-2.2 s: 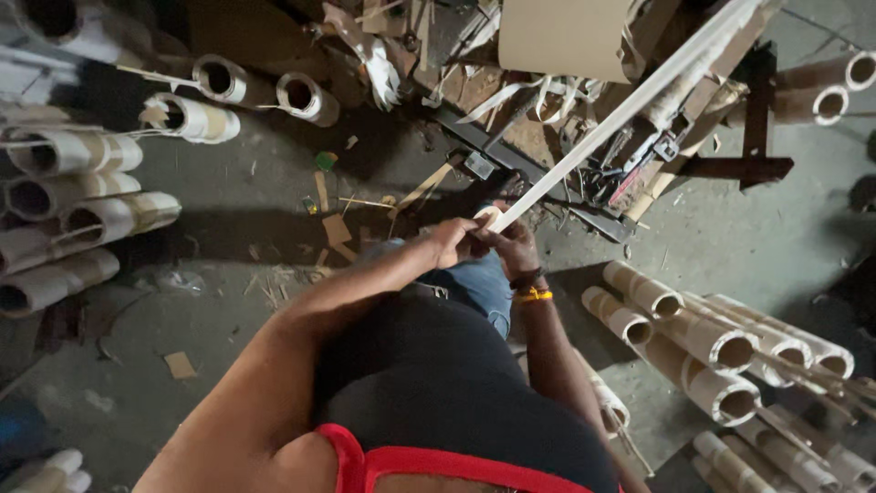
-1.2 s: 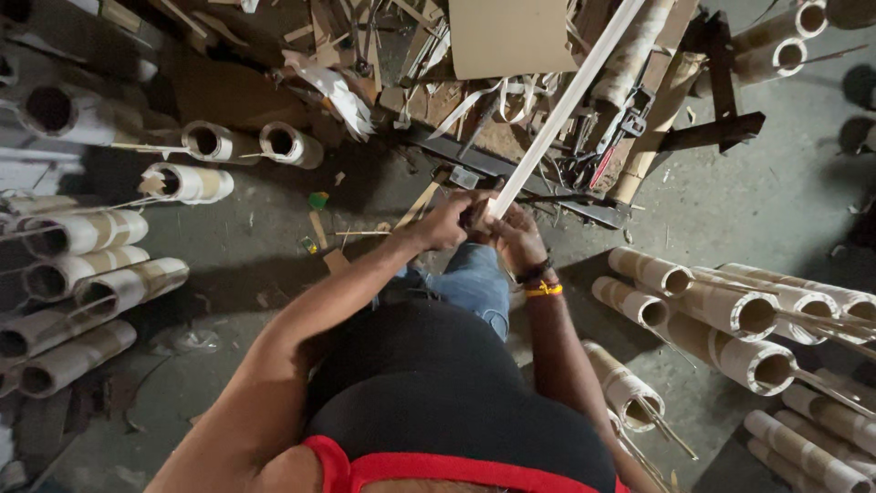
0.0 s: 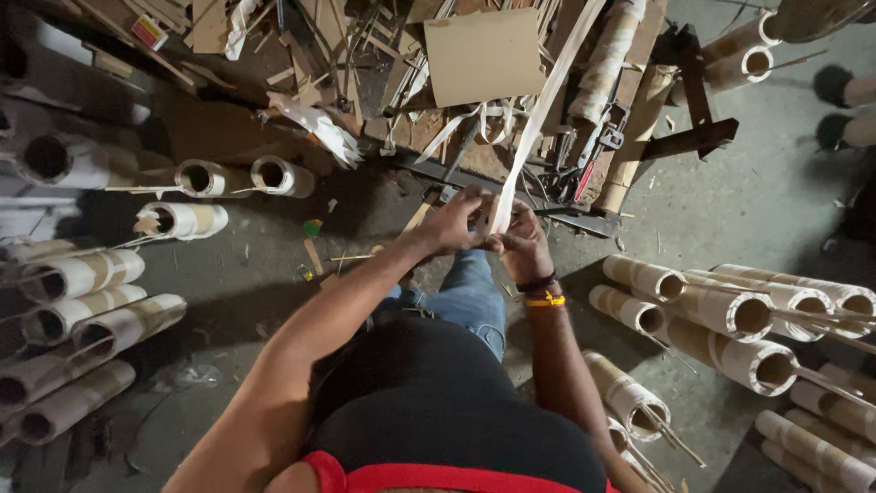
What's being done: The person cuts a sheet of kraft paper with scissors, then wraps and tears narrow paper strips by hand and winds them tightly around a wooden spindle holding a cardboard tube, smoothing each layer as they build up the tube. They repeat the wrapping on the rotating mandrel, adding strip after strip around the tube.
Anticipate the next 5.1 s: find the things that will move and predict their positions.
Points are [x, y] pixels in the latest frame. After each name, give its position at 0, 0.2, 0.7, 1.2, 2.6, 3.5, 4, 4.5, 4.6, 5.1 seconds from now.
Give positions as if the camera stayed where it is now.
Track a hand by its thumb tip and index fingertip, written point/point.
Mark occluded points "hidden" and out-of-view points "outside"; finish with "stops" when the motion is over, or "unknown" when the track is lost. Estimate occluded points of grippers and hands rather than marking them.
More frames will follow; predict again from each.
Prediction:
white paper strip from a small roll: [534, 130] [531, 129] [571, 123] [628, 146] [633, 116] [617, 126] [621, 122] [665, 80] [652, 89] [618, 87]
left hand: [498, 254]/[495, 196] [497, 258]/[501, 201] [541, 166]/[552, 172] outside outside [624, 2]/outside outside outside outside outside
right hand: [499, 234]/[501, 199] [513, 239]/[509, 208] [528, 271]/[532, 265] [591, 314]/[599, 301] [568, 246]/[574, 242] [553, 276]/[553, 276] [574, 278]/[569, 269] [624, 211]/[622, 208] [606, 226]/[606, 220] [546, 226]/[549, 224]

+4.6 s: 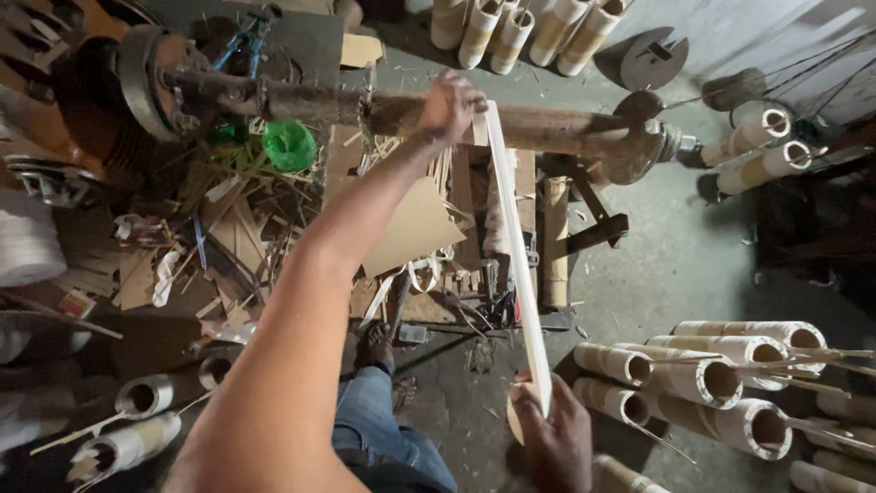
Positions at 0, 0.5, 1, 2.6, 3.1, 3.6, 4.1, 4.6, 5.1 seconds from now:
white paper strip from a small roll: [519, 260] [493, 262] [488, 269] [460, 254] [459, 228] [463, 204] [470, 196] [473, 193] [484, 226]
long brown spindle with end discs: [509, 125] [509, 125] [509, 125] [503, 127] [501, 133] [500, 126] [557, 118] stops
left hand: [493, 109]/[489, 107] [485, 103]/[482, 100] [491, 103]/[480, 101] [477, 76]/[467, 83] [451, 106]/[442, 94] [461, 98]/[449, 74] [465, 325]/[449, 268] [476, 300]/[456, 272] [504, 332]/[497, 304]
right hand: [519, 392]/[520, 383] [470, 402]/[475, 395] [460, 407]/[464, 399] [418, 398]/[427, 397] [422, 354]/[428, 349] [429, 315]/[435, 313] [439, 276]/[449, 275] [476, 275]/[479, 281] [479, 292]/[487, 293]

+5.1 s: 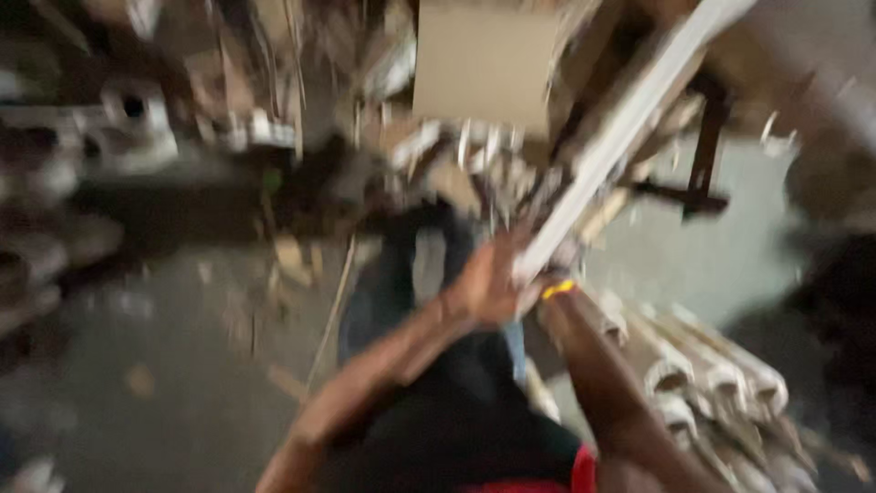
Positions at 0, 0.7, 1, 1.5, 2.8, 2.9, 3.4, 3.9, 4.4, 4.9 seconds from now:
white paper strip from a small roll: [602, 157] [623, 121] [619, 105] [611, 115] [595, 98] [593, 101] [590, 94] [599, 103] [605, 95] [593, 87]
brown kraft paper sheet: [485, 64] [559, 110] [609, 32] [583, 34] [614, 14] [618, 13] [611, 9] [628, 17] [633, 25] [614, 36]
left hand: [538, 291]/[551, 259] [539, 265]/[565, 208] [535, 237]/[549, 178] [528, 242]/[545, 171] [511, 228]/[522, 186] [513, 231]/[526, 192] [513, 219]/[525, 176] [510, 223]/[527, 191] [516, 201]/[528, 169] [508, 187]/[520, 157]
right hand: [531, 207]/[537, 208] [640, 127]/[646, 94] [722, 24]/outside outside [713, 86]/[752, 87] [693, 81]/[722, 73] [684, 64]/[701, 64] [698, 66]/[729, 57] [701, 68]/[747, 67] [680, 95]/[736, 109]

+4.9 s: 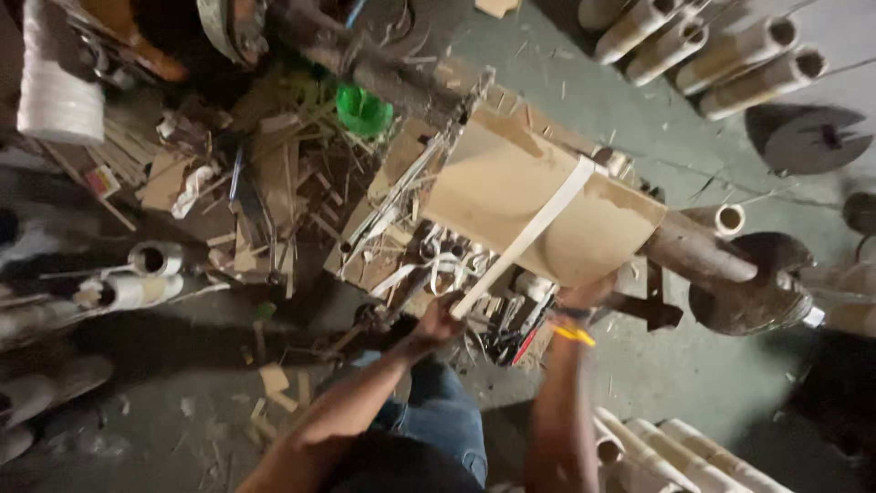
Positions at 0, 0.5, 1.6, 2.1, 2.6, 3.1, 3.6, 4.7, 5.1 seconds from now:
white paper strip from a small roll: [526, 238] [522, 240] [566, 213] [500, 255] [506, 257] [521, 243] [532, 224] [565, 181] [574, 182]
brown kraft paper sheet: [539, 200] [526, 193] [562, 189] [558, 200] [565, 199] [561, 190] [545, 182] [562, 172] [562, 172]
left hand: [470, 318]/[477, 292] [482, 319]/[483, 281] [490, 302]/[504, 282] [491, 283]/[500, 252] [511, 274]/[516, 249] [514, 264]/[522, 230] [528, 247]/[533, 207] [560, 211]/[555, 191] [575, 250]/[575, 195]
right hand: [589, 243]/[634, 250] [581, 225]/[640, 240] [472, 154]/[490, 101] [512, 124]/[526, 86] [489, 132]/[508, 92] [493, 131]/[498, 91] [537, 135]/[543, 115] [535, 199]/[532, 196] [529, 195]/[529, 191]

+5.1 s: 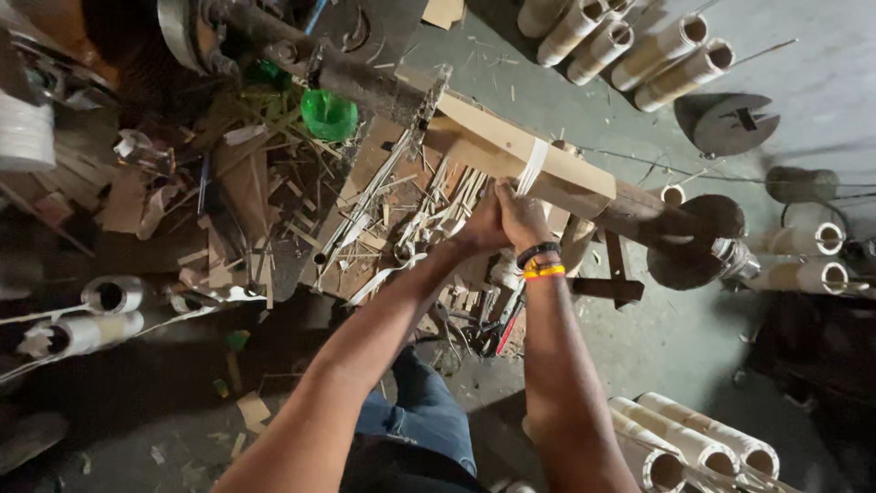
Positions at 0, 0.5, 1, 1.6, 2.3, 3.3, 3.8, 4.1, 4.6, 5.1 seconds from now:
white paper strip from a small roll: [531, 168] [532, 177] [525, 180] [518, 180] [520, 169] [509, 177] [502, 173] [507, 158] stops
brown kraft paper sheet: [520, 148] [520, 148] [519, 162] stops
left hand: [540, 230]/[534, 179] [478, 245]/[481, 223] [449, 139]/[456, 114] [488, 176]/[490, 146] [506, 192]/[485, 194] [527, 118]/[491, 115] [514, 165]/[490, 133] [507, 183]/[506, 188] [504, 178]/[503, 184] [505, 180]/[506, 192]
right hand: [491, 185]/[491, 182] [497, 198]/[503, 212] [493, 193]/[499, 204] [492, 195]/[493, 210] [495, 195]/[497, 191] [487, 213]/[501, 211] [477, 214]/[494, 205] [474, 215]/[494, 207] [470, 211]/[493, 205] [465, 228]/[497, 208]

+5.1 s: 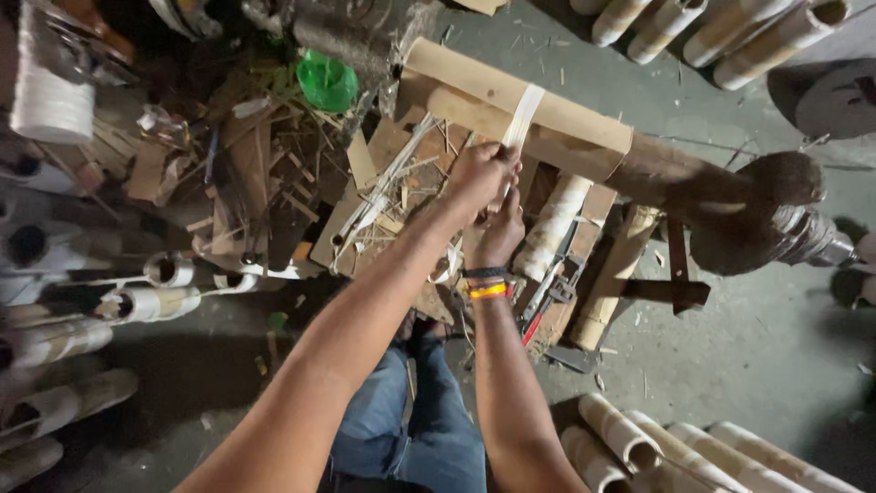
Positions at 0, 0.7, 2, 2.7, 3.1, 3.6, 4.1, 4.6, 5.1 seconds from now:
white paper strip from a small roll: [520, 120] [541, 130] [557, 175] [577, 182] [584, 201] [601, 206] [628, 215] [623, 231] [607, 215]
left hand: [519, 148]/[520, 162] [525, 162]/[529, 160] [531, 232]/[535, 227] [548, 225]/[549, 228] [550, 245]/[556, 245] [562, 236]/[568, 233] [588, 238]/[598, 235] [579, 240]/[589, 238] [563, 241]/[580, 234]
right hand: [473, 202]/[509, 179] [511, 207]/[514, 188] [507, 289]/[516, 269] [524, 279]/[511, 264] [531, 292]/[515, 279] [534, 293]/[517, 283] [555, 311]/[536, 302] [545, 309]/[527, 300] [528, 290]/[511, 281]

